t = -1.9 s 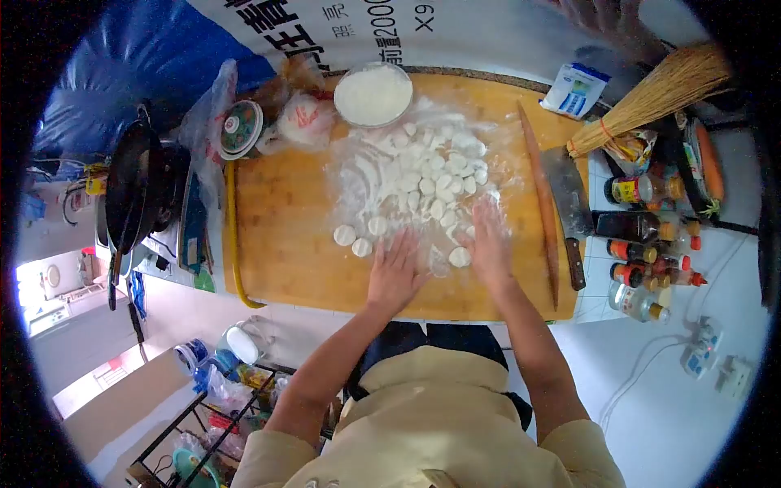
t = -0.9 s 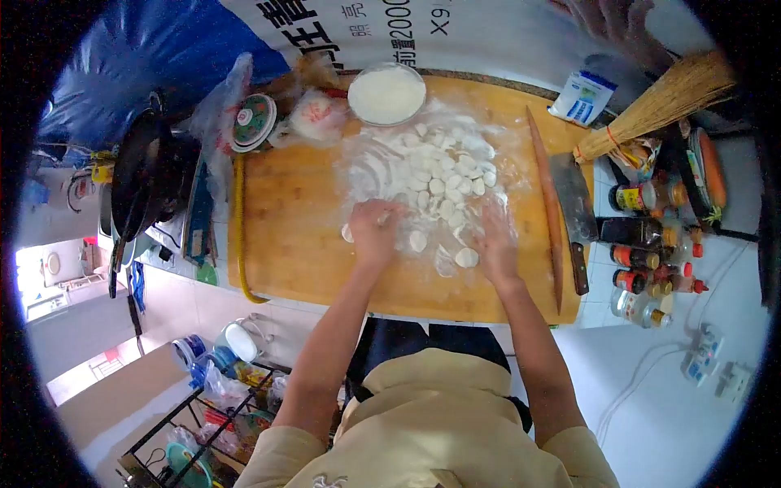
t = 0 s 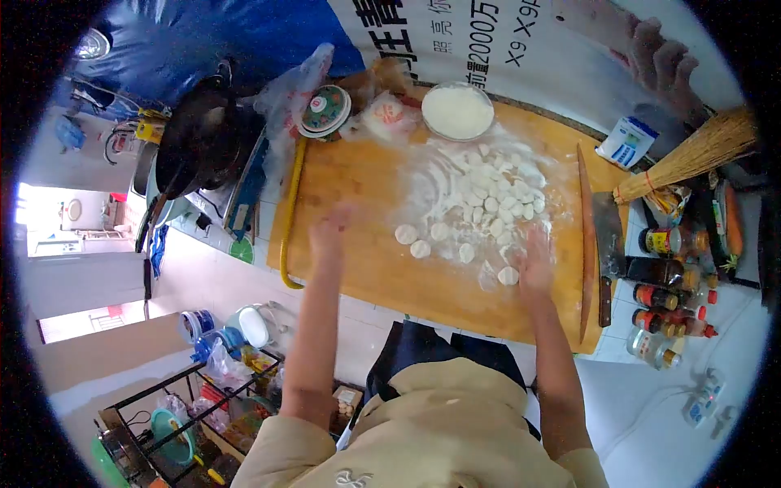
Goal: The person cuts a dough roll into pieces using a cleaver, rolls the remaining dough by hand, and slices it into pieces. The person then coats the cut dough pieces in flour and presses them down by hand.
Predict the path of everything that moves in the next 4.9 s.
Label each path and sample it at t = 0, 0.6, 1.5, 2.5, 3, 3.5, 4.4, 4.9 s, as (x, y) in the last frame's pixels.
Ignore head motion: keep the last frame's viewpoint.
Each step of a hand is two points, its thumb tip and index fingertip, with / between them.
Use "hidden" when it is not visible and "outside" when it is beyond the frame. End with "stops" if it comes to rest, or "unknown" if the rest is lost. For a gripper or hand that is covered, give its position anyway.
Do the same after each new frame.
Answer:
small white dough piece: hidden (551, 251) (566, 263) stops
left hand: (343, 207)/(343, 204) (470, 222)/(467, 207) (440, 243)/(428, 205) (457, 242)/(460, 223) (476, 267)/(467, 228) (470, 217)/(467, 200) (421, 199)/(409, 182) (438, 214)/(417, 182)
right hand: (518, 257)/(529, 229) (532, 262)/(539, 239) (479, 287)/(493, 258) (475, 274)/(484, 243) (538, 229)/(543, 205) (553, 228)/(556, 212) (530, 208)/(530, 193) (553, 212)/(557, 202)

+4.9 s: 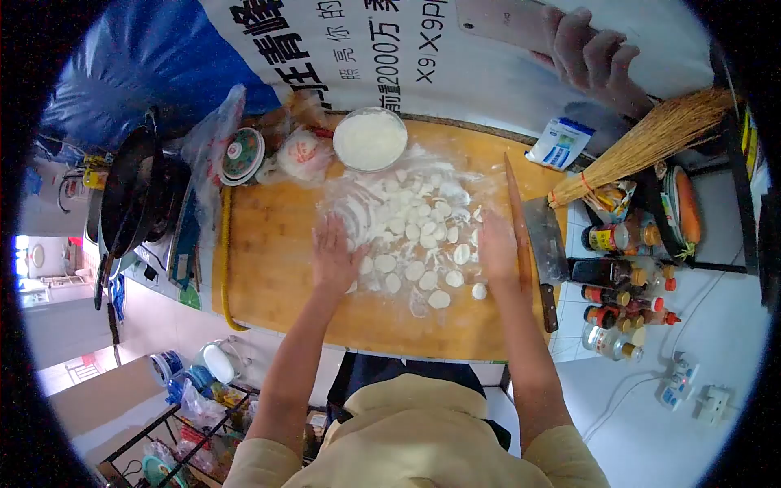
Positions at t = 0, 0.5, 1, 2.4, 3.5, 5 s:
small white dough piece: (462, 227) (472, 231) (481, 235) stops
left hand: (362, 247)/(338, 217) (384, 228)/(384, 207) (370, 252)/(368, 238) (394, 246)/(393, 223) (395, 290)/(382, 251) (400, 267)/(388, 234)
right hand: (482, 228)/(486, 217) (460, 237)/(477, 208) (450, 258)/(452, 234) (433, 262)/(438, 244) (431, 296)/(444, 263) (443, 266)/(454, 238)

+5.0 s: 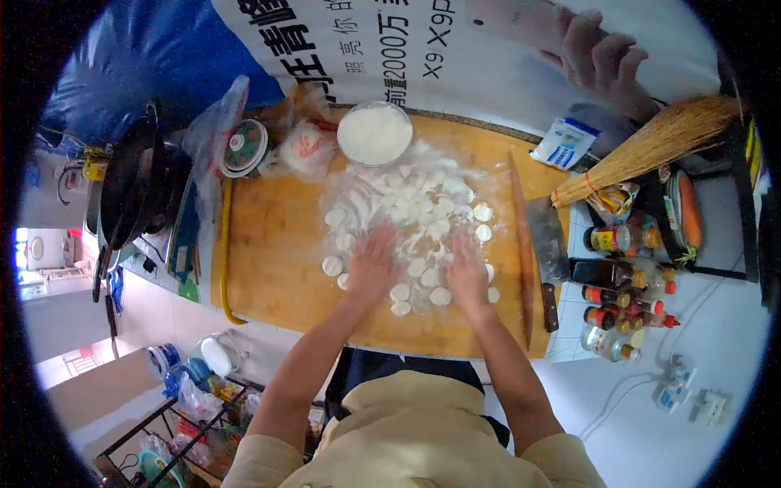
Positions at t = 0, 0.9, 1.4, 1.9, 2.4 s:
left hand: (402, 263)/(391, 229) (406, 306)/(405, 277) (389, 218)/(390, 195) (369, 255)/(370, 238) (393, 270)/(373, 231)
right hand: (445, 263)/(456, 235) (419, 250)/(421, 235) (395, 276)/(408, 239) (426, 252)/(436, 221) (423, 261)/(434, 230)

